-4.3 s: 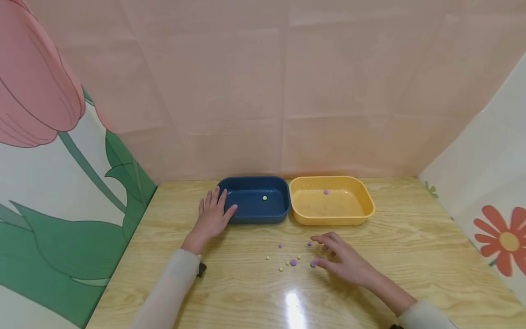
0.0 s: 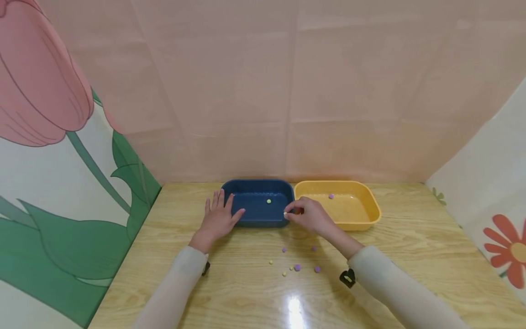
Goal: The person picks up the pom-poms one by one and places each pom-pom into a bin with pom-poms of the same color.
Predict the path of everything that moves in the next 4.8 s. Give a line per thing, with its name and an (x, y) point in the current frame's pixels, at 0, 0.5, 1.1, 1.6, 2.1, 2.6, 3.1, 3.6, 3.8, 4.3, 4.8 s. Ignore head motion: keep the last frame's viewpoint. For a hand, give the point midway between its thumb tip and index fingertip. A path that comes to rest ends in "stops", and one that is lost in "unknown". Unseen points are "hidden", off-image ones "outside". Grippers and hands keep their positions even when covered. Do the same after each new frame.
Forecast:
small yellow pom-pom: (285, 214) (281, 207) (279, 202) (280, 200) (268, 208) stops
right hand: (295, 216) (291, 209) (289, 203) (289, 201) (292, 197) (292, 201) (291, 209) (290, 221) (289, 227) (285, 240) (280, 250)

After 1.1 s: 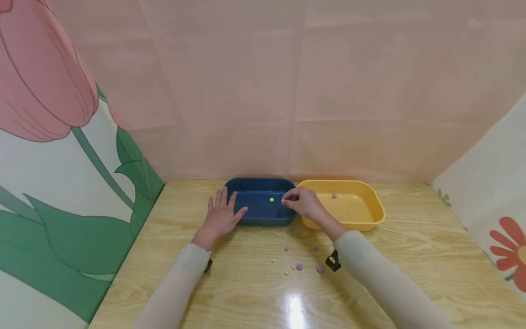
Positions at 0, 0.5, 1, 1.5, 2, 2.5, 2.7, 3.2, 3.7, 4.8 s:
small yellow pom-pom: (283, 201) (284, 199) (271, 207) stops
right hand: (292, 202) (292, 200) (295, 196) (295, 200) (294, 209) (292, 221) (292, 226) (288, 239) (282, 249) (281, 261)

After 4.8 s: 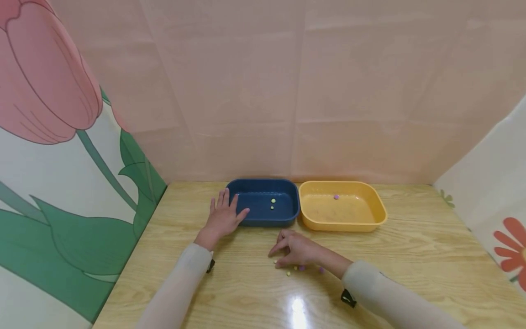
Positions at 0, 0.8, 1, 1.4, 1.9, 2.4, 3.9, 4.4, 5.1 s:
small yellow pom-pom: (275, 262) (273, 259) (274, 257) (273, 251) (274, 242) (278, 226) (285, 201) (285, 198) (284, 213)
right hand: (282, 262) (282, 262) (283, 259) (283, 253) (285, 243) (288, 229) (294, 203) (294, 200) (295, 196)

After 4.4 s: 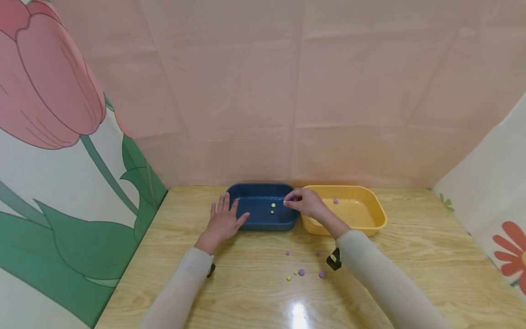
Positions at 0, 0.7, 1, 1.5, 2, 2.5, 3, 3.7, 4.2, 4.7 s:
small yellow pom-pom: (285, 202) (285, 217) hidden hidden hidden hidden hidden hidden hidden hidden
right hand: (294, 204) (295, 199) (295, 199) (294, 201) (295, 208) (297, 217) (297, 232) (296, 257) (296, 272) (297, 278)

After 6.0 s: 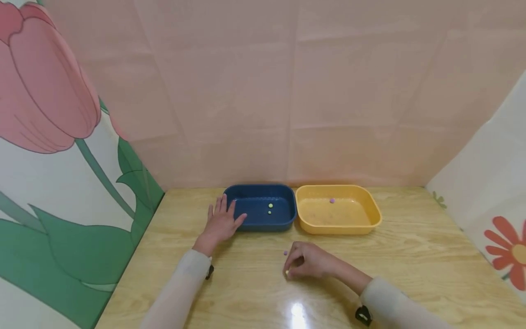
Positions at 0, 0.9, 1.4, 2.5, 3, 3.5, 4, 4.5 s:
small yellow pom-pom: (287, 272) (285, 242) (287, 228) (285, 210) (284, 204) (284, 201) (284, 200) (284, 211)
right hand: (296, 274) (296, 245) (296, 231) (294, 211) (293, 205) (293, 202) (292, 200) (290, 198)

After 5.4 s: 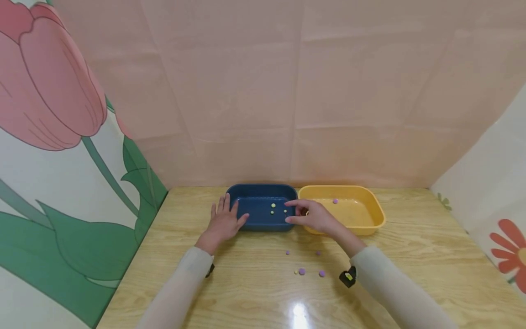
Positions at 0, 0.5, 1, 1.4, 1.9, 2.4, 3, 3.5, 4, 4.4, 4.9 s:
small yellow pom-pom: (296, 271) (296, 271) (296, 271) (296, 271) (296, 271) (296, 271) (296, 271) (296, 271) (295, 271) (293, 268) (290, 259)
right hand: (295, 214) (297, 226) (301, 236) (302, 246) (302, 256) (302, 266) (304, 273) (304, 274) (305, 274) (303, 270) (300, 261)

